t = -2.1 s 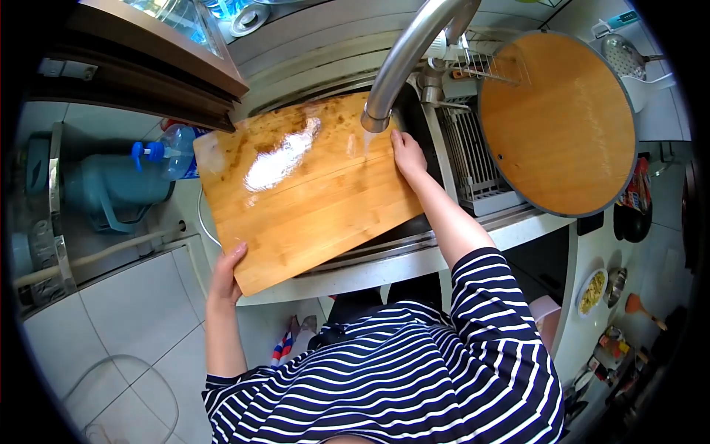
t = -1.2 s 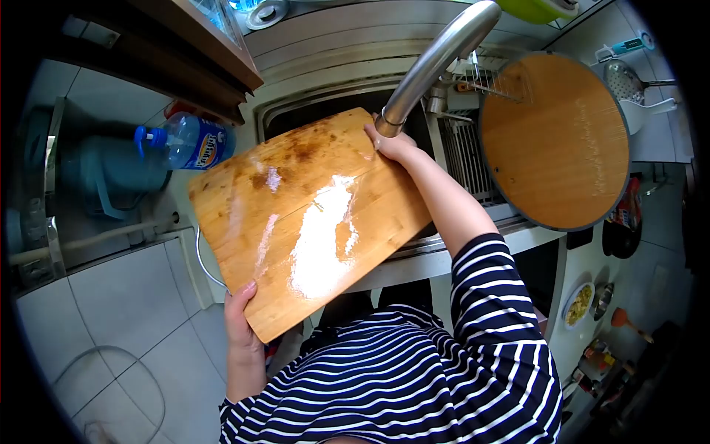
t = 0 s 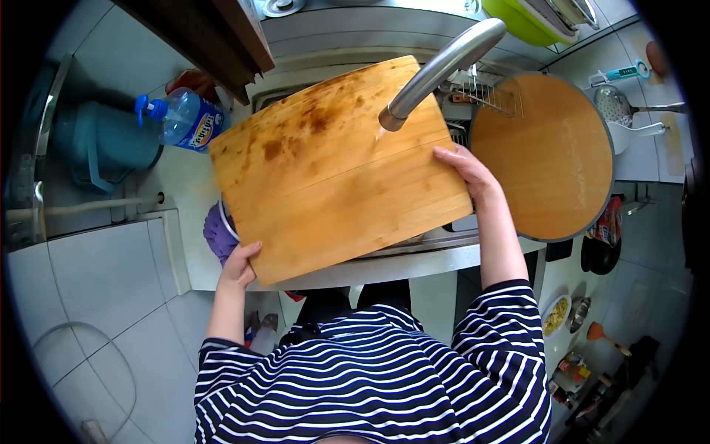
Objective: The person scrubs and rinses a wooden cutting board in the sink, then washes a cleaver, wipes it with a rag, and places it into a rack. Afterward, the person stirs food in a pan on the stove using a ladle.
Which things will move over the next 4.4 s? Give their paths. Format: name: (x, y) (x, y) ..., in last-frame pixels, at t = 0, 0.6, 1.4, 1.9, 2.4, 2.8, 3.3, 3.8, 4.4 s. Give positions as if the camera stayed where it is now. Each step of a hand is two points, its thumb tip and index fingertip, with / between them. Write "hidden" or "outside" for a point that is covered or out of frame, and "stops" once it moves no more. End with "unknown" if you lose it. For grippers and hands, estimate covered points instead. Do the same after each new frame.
rectangular wooden cutting board: (338, 172) (386, 180) (390, 185) (400, 203) (394, 201) (372, 192) (369, 183) (375, 181) (365, 176)
left hand: (260, 243)/(265, 225) (296, 185)/(293, 187) (376, 127)/(354, 106) (326, 139)/(317, 139) (304, 147)/(313, 156) (280, 165)/(276, 171) (286, 183)/(286, 180) (295, 185)/(302, 184) (301, 194)/(305, 195)
right hand: (435, 149)/(424, 148) (450, 197)/(443, 171) (425, 251)/(424, 220) (430, 269)/(432, 242) (447, 266)/(447, 239) (436, 231)/(444, 215) (439, 201)/(449, 187) (432, 194)/(455, 174) (419, 192)/(436, 164)

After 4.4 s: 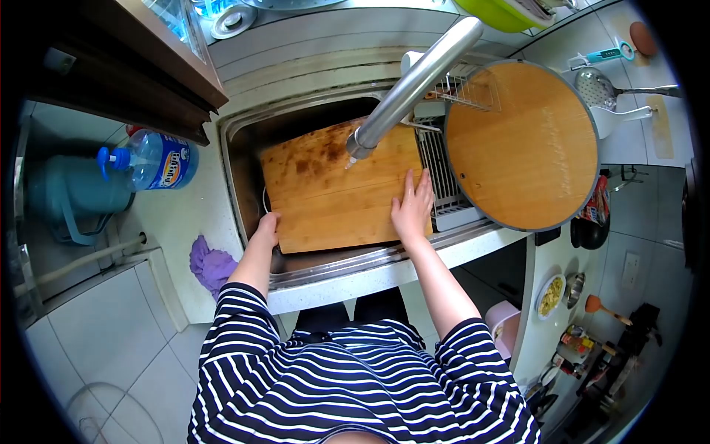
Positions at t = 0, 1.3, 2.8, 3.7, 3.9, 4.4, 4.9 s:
left hand: (280, 213)/(284, 212) (358, 176)/(345, 161) (582, 223)/(564, 196) (580, 411)/(574, 402) (585, 406)/(579, 396) (608, 283)/(602, 268) (323, 192)/(327, 182)
right hand: (399, 200)/(413, 169) (400, 141)/(400, 139) (593, 265)/(568, 222) (566, 426)/(572, 404) (572, 419)/(577, 396) (612, 315)/(600, 272) (382, 197)/(393, 177)

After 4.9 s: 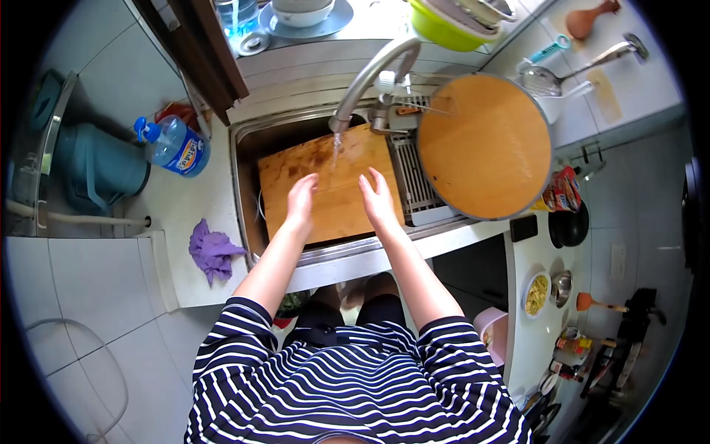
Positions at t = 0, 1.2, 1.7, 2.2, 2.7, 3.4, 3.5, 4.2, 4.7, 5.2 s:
rectangular wooden cutting board: (330, 186) (321, 196) (291, 181) (331, 161) (338, 176) (338, 182) (337, 183) (365, 176) (314, 176) (277, 190)
left hand: (312, 178)/(316, 173) (237, 224)/(245, 221) (213, 235)/(221, 228) (255, 208)/(264, 209) (274, 200)/(270, 208) (324, 114)/(325, 116) (330, 112)/(331, 113) (284, 181)/(295, 188) (231, 199)/(240, 201) (217, 227)/(218, 221)
right hand: (359, 178)/(369, 167) (402, 193)/(399, 202) (367, 160)/(367, 168) (393, 132)/(401, 135) (370, 182)/(371, 161) (364, 216)/(366, 189) (364, 217)/(366, 190) (411, 212)/(409, 189) (391, 185)/(391, 182) (362, 154)/(357, 169)

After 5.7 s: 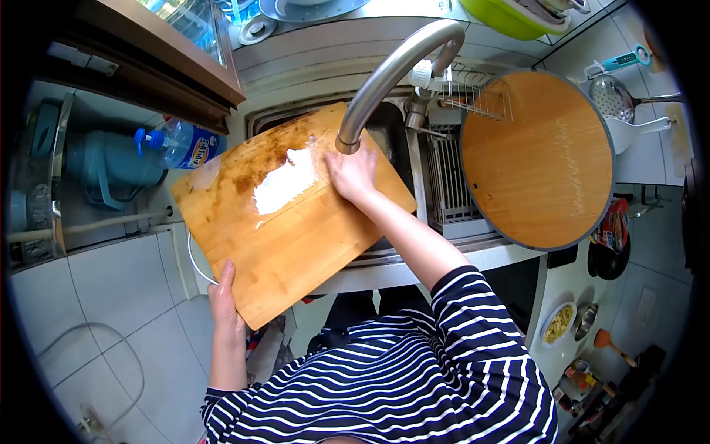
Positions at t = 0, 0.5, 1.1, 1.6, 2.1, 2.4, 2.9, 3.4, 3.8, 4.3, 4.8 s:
rectangular wooden cutting board: (291, 213) (298, 232) (272, 196) (280, 187) (258, 153) (245, 118) (295, 32) (381, 9) (412, 13) (413, 16) (421, 14)
left hand: (230, 263)/(233, 255) (233, 281)/(236, 267) (224, 278)/(224, 265) (236, 274)/(236, 261) (196, 260)/(191, 240) (145, 225)/(140, 203) outside outside outside outside outside
right hand: (328, 154)/(343, 136) (350, 131)/(359, 115) (439, 134)/(421, 133) (405, 157)/(406, 135) (336, 190)/(298, 145) (287, 41)/outside unknown

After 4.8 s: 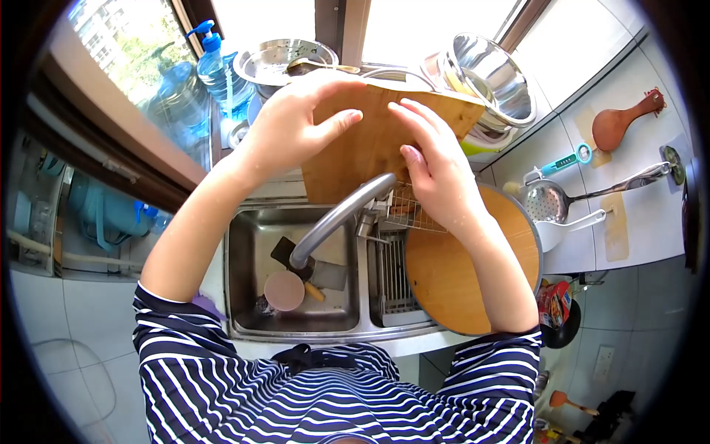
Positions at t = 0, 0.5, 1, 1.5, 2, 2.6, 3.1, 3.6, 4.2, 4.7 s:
cleaver with wooden handle: (294, 260) (294, 260) (294, 260) (293, 260) (292, 262) (305, 278) (306, 276) (302, 277) (298, 278) (299, 269)
left hand: (360, 120)/(361, 85) (242, 294)/(249, 261) (274, 298)/(277, 293) (278, 298)/(281, 296) (294, 290)/(294, 283) (316, 278)/(334, 274) (320, 282)/(333, 285) (316, 282)/(330, 285) (312, 282)/(326, 286) (277, 292)/(275, 282)
right hand: (409, 149)/(397, 109) (266, 304)/(251, 271) (303, 304)/(300, 293) (314, 292)/(316, 284) (308, 292)/(313, 294) (326, 307)/(322, 315) (381, 229)/(362, 236) (378, 233)/(362, 238) (369, 234)/(351, 241) (300, 263)/(296, 268)

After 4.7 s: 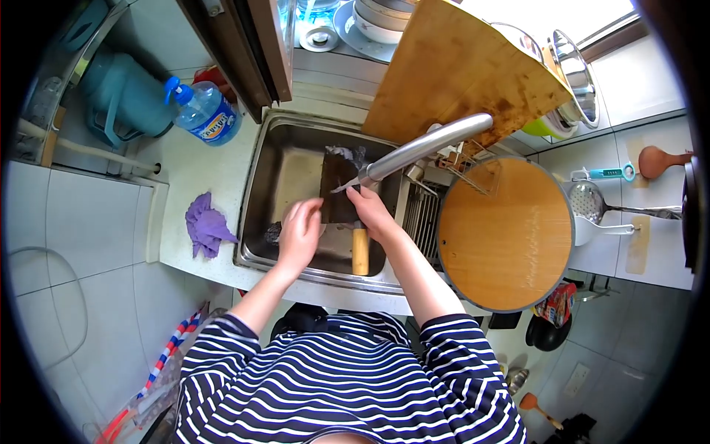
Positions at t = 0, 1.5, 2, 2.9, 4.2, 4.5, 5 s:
cleaver with wooden handle: (345, 195) (339, 202) (335, 199) (354, 208) (345, 188) (337, 182) (340, 196)
left hand: (319, 214)/(319, 203) (322, 178)/(312, 179) (316, 184)/(326, 183) (362, 185)/(342, 159) (350, 186)/(358, 190) (339, 192)/(347, 197) (346, 202)/(350, 211)
right hand: (348, 188)/(340, 194) (341, 237)/(340, 204) (345, 251)/(363, 233) (352, 259)/(358, 240) (414, 184)/(405, 184) (434, 190)/(421, 185) (359, 232)/(364, 213)

